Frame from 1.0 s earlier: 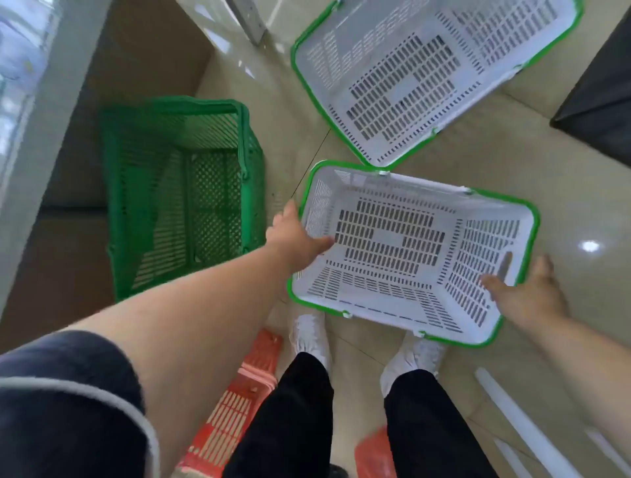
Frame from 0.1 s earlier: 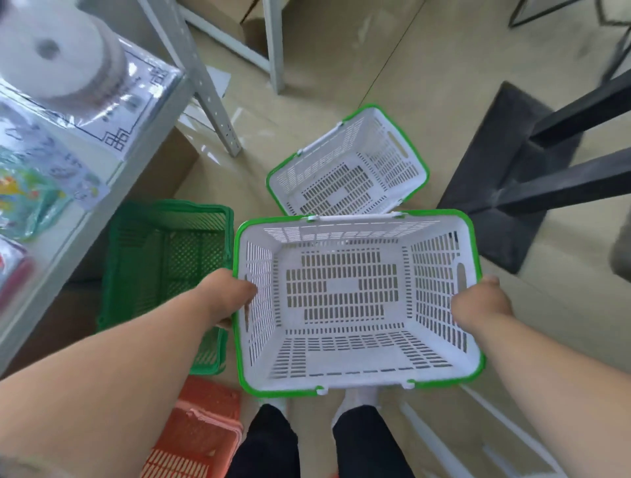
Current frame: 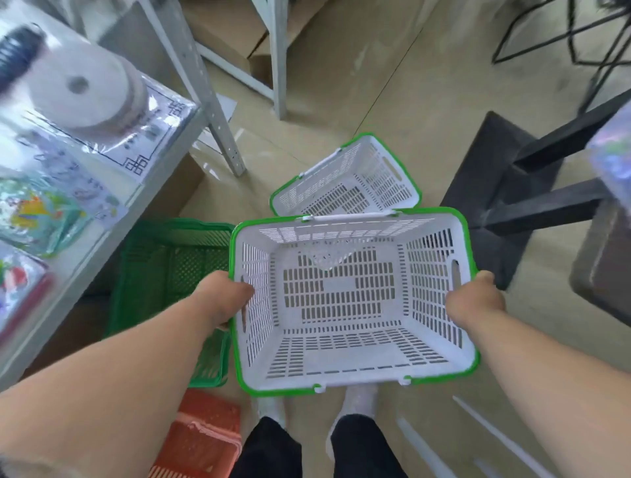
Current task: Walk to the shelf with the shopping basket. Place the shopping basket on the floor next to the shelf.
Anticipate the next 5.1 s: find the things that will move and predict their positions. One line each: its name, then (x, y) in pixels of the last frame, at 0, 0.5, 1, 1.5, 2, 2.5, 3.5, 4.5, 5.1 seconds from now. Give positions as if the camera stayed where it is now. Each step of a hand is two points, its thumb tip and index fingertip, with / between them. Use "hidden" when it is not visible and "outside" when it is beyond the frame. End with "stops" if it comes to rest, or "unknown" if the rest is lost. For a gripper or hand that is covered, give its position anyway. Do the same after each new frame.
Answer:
white shopping basket with green rim: (350, 296) (335, 200) (347, 176) (347, 182) (328, 205) (325, 202) (150, 313) (168, 322) (193, 318)
left hand: (245, 292)/(250, 298) (243, 226)/(249, 231) (273, 208)/(275, 207) (281, 217)/(283, 218) (278, 235)/(275, 235) (272, 240)/(265, 243) (84, 451)/(72, 454) (138, 430)/(135, 430) (178, 399)/(173, 410)
right hand: (462, 295)/(474, 288) (426, 163)/(447, 148) (420, 138)/(428, 124) (406, 141)/(417, 128) (374, 178)/(390, 162) (385, 166)/(391, 157) (214, 199)/(215, 186) (202, 226)/(198, 219) (211, 240)/(213, 231)

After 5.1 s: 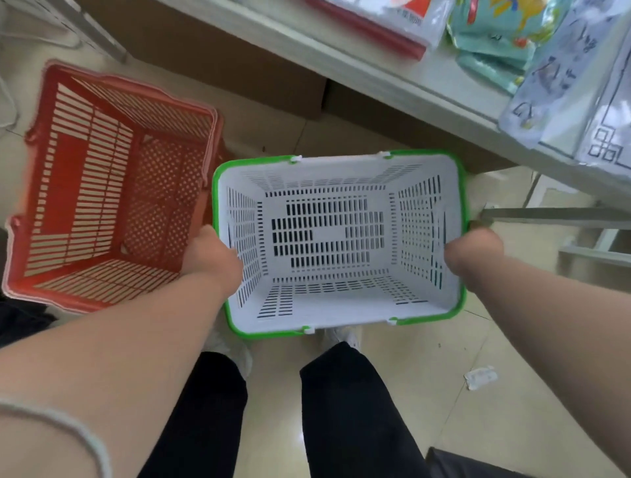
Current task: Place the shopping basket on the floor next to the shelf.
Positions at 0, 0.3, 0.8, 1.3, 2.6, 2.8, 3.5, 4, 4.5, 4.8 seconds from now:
white shopping basket with green rim: (337, 241) (334, 239) (341, 241) (279, 298) outside outside (76, 212) (61, 208) outside outside
left hand: (231, 249)/(214, 244) (233, 251)/(219, 237) (224, 255)/(211, 241) (68, 324)/(16, 308) outside outside (49, 319)/(30, 316) (26, 320)/(14, 312) outside outside
right hand: (451, 245)/(460, 242) (436, 246)/(448, 233) (459, 240)/(465, 227) (505, 267)/(515, 247) (17, 11)/outside (31, 5)/outside (119, 96)/(114, 86) (106, 95)/(103, 92) outside outside

